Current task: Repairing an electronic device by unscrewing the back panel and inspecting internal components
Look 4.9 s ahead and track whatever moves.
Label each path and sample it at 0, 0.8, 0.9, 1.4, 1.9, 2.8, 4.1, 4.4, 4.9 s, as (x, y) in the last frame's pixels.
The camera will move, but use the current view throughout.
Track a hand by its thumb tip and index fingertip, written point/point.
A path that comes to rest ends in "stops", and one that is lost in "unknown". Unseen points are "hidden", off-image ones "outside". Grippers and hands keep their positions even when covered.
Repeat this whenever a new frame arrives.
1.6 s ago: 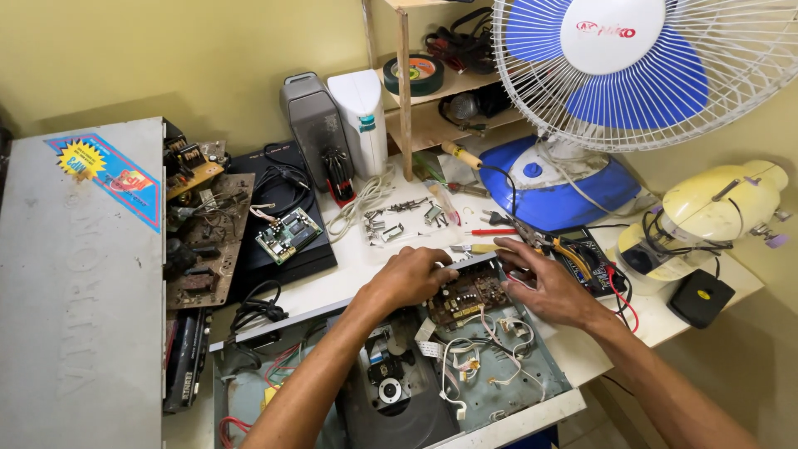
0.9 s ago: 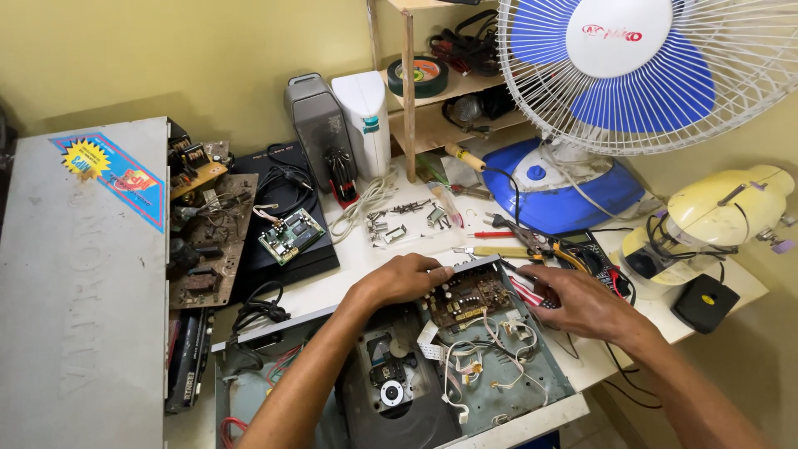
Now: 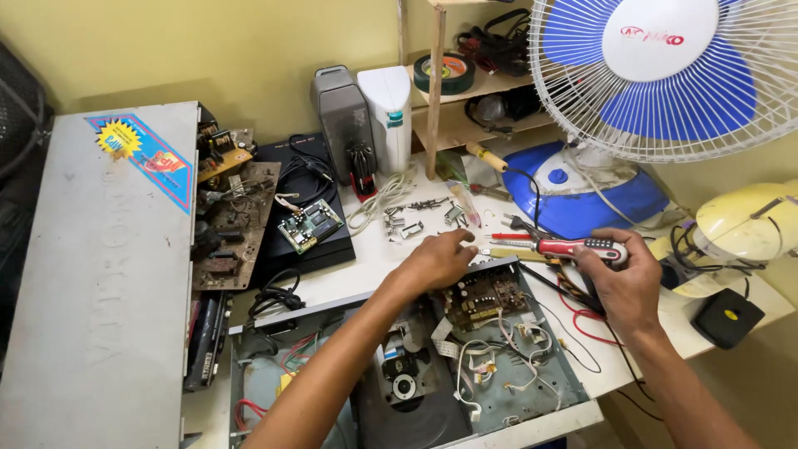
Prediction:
open silver video CD player chassis: (409, 368) (410, 366) (409, 364) (421, 364) (404, 352) (415, 346) (421, 344) (409, 346) (407, 342)
stars-and-stripes handled screwdriver: (564, 249) (545, 200) (547, 191) (524, 195) (533, 185) (566, 128) (545, 161) (547, 149) (576, 104)
left hand: (476, 248)/(472, 239) (493, 260)/(497, 256) (493, 257)/(498, 253) (507, 258)/(513, 252) (503, 237)/(506, 226) (558, 261)/(549, 233) (565, 268)/(558, 241) (546, 270)/(538, 249) (545, 240)/(526, 230)
right hand: (577, 248)/(592, 234) (576, 166)/(571, 164) (570, 156)/(564, 150) (527, 159)/(522, 149) (536, 145)/(528, 137) (577, 72)/(555, 90) (541, 113)/(511, 118) (547, 95)/(521, 91) (604, 30)/(568, 28)

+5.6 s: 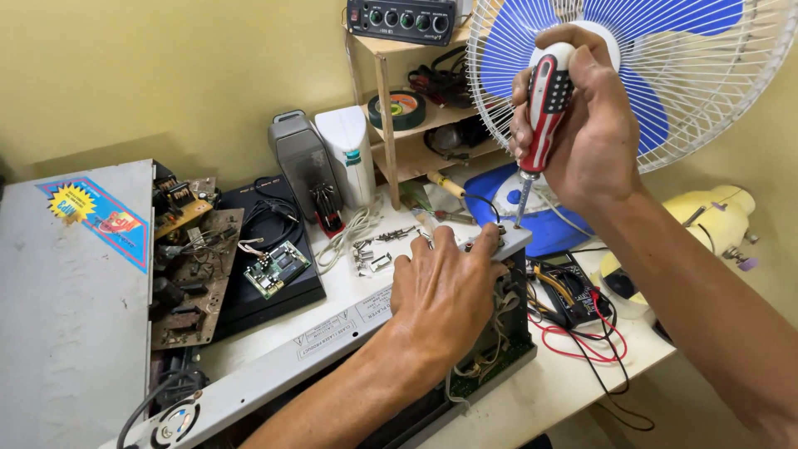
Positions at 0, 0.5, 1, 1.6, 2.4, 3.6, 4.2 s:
open silver video CD player chassis: (349, 362) (354, 377) (359, 388) (361, 386) (361, 387) (369, 398) (371, 397)
stars-and-stripes handled screwdriver: (540, 131) (556, 148) (583, 150) (613, 140) (599, 160) (635, 170) (629, 178)
left hand: (500, 266)/(490, 228) (515, 277)/(499, 236) (528, 292)/(514, 251) (532, 290)/(517, 250) (537, 290)/(534, 238) (543, 325)/(570, 256) (537, 322)/(566, 259)
right hand: (572, 61)/(541, 47) (612, 58)/(544, 83) (653, 57)/(578, 89) (675, 41)/(617, 97) (614, 55)/(606, 100) (668, 52)/(638, 103) (660, 54)/(632, 114)

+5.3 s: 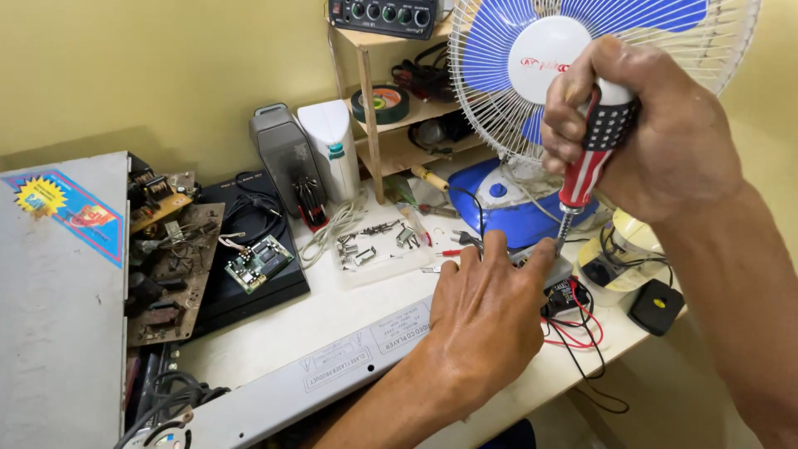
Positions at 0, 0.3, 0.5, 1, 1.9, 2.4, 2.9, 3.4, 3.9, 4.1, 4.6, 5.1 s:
open silver video CD player chassis: (349, 384) (351, 380) (350, 377) (350, 376) (351, 372) (345, 364) (343, 362) (346, 364) (348, 364) (347, 362) (348, 355) (340, 347)
stars-and-stripes handled screwdriver: (589, 165) (604, 183) (584, 143) (599, 163) (575, 151) (554, 136) (535, 142) (558, 149) (553, 153) (546, 158) (538, 154) (516, 140)
left hand: (517, 302)/(547, 240) (519, 301)/(551, 237) (512, 300)/(542, 243) (509, 293)/(542, 234) (531, 289)/(538, 237) (517, 276)/(522, 223) (520, 273)/(523, 221) (522, 285)/(531, 232) (527, 291)/(538, 235) (526, 287)/(534, 234) (486, 284)/(495, 250) (473, 270)/(474, 257)
right hand: (602, 56)/(581, 104) (617, 116)/(633, 170) (594, 30)/(570, 93) (642, 64)/(612, 122) (585, 42)/(567, 113) (546, 16)/(547, 67) (490, 85)/(537, 100) (504, 100)/(556, 105) (495, 114)/(552, 100) (533, 133)/(535, 137) (512, 125)/(514, 127) (490, 114)/(495, 109)

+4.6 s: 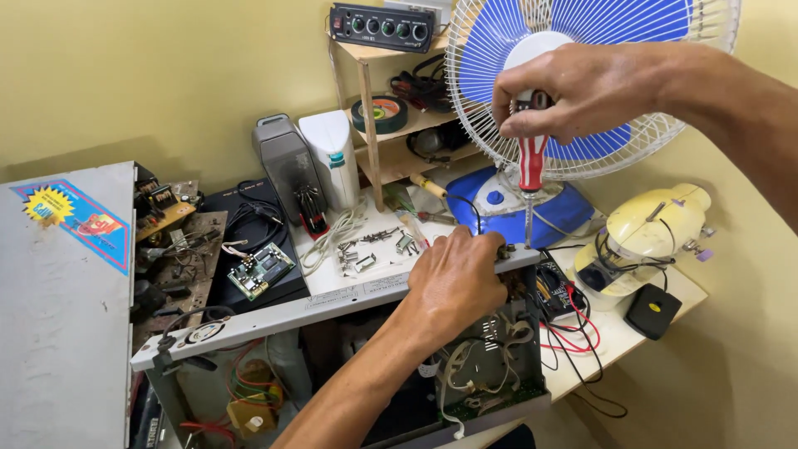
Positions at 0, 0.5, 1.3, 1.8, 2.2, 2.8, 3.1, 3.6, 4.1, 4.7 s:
stars-and-stripes handled screwdriver: (531, 160) (510, 146) (543, 147) (549, 150) (551, 152) (552, 153) (550, 148) (555, 148) (552, 146) (548, 148)
left hand: (484, 285)/(492, 253) (471, 272)/(472, 259) (481, 275)/(490, 235) (493, 289)/(511, 222) (512, 279)/(515, 230) (517, 278)/(515, 235) (515, 281)/(514, 236) (512, 279)/(514, 237) (506, 276)/(515, 235) (513, 270)/(515, 236)
right hand: (506, 132)/(508, 134) (485, 121)/(490, 116) (510, 109)/(536, 102) (520, 107)/(557, 102) (518, 114)/(548, 105) (545, 126)/(547, 129) (507, 117)/(533, 99) (513, 104)/(548, 86) (517, 106)/(552, 89) (548, 121)/(539, 112)

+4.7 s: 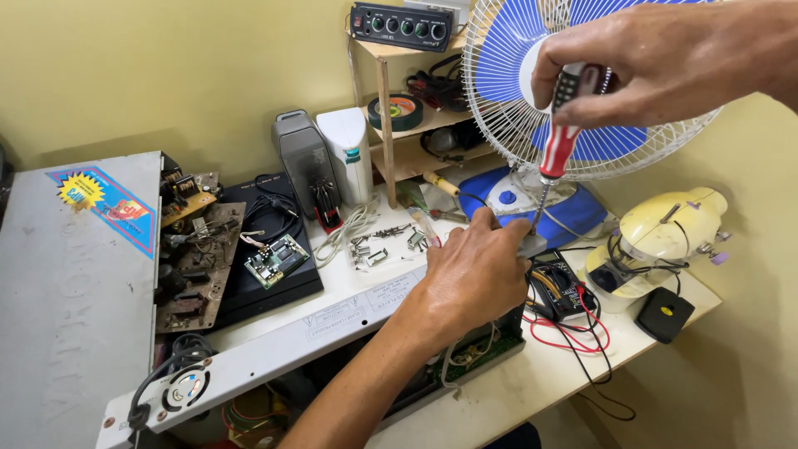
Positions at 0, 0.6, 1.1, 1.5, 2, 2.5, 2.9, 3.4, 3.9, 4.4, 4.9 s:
stars-and-stripes handled screwdriver: (559, 146) (542, 153) (572, 149) (564, 147) (576, 133) (579, 127) (587, 131) (584, 133) (603, 221) (555, 307) (538, 342)
left hand: (521, 265)/(524, 233) (519, 263)/(521, 229) (522, 262)/(524, 227) (527, 259)/(526, 225) (523, 222)/(511, 205) (520, 234)/(524, 201) (513, 240)/(534, 224) (514, 237)/(535, 224) (506, 236)/(519, 232) (529, 228)/(538, 222) (527, 229)/(538, 228)
right hand: (559, 120)/(550, 111) (535, 147)/(522, 114) (559, 132)/(569, 127) (570, 120)/(566, 116) (589, 104)/(591, 90) (578, 88)/(578, 67) (576, 92)/(583, 77) (578, 92)/(582, 75) (580, 169)/(576, 172) (519, 261)/(507, 245) (519, 243)/(511, 230)

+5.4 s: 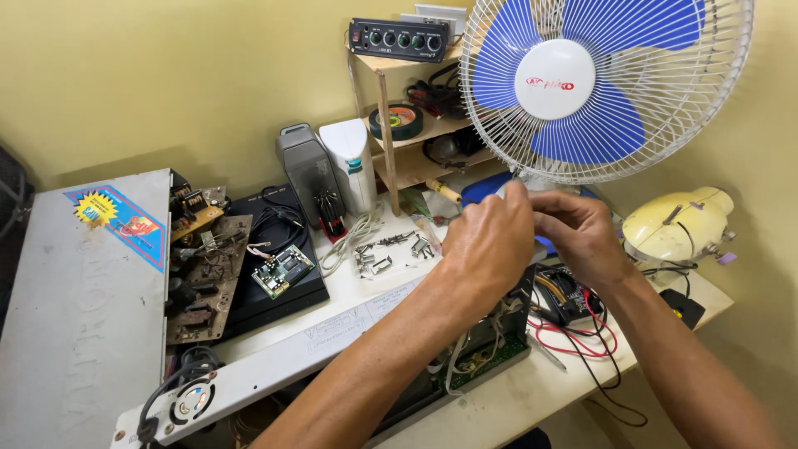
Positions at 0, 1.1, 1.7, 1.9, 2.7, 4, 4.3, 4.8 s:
open silver video CD player chassis: (349, 358) (357, 364) (361, 375) (364, 380) (344, 378) (346, 383) (352, 373) (349, 370)
small screw: hidden (515, 239) (464, 215) (420, 230) (406, 231) hidden hidden hidden
left hand: (517, 223)/(513, 216) (456, 264)/(432, 255) (412, 356)/(350, 351) (427, 375)/(357, 361) (412, 356)/(351, 344) outside/(161, 411) (132, 429)/(165, 398) (134, 410)/(171, 386)
right hand: (521, 218)/(517, 200) (521, 234)/(526, 221) (469, 211)/(466, 206) (427, 233)/(420, 231) (409, 234)/(405, 227) (524, 276)/(507, 248) (579, 240)/(500, 227) (538, 327)/(539, 331)

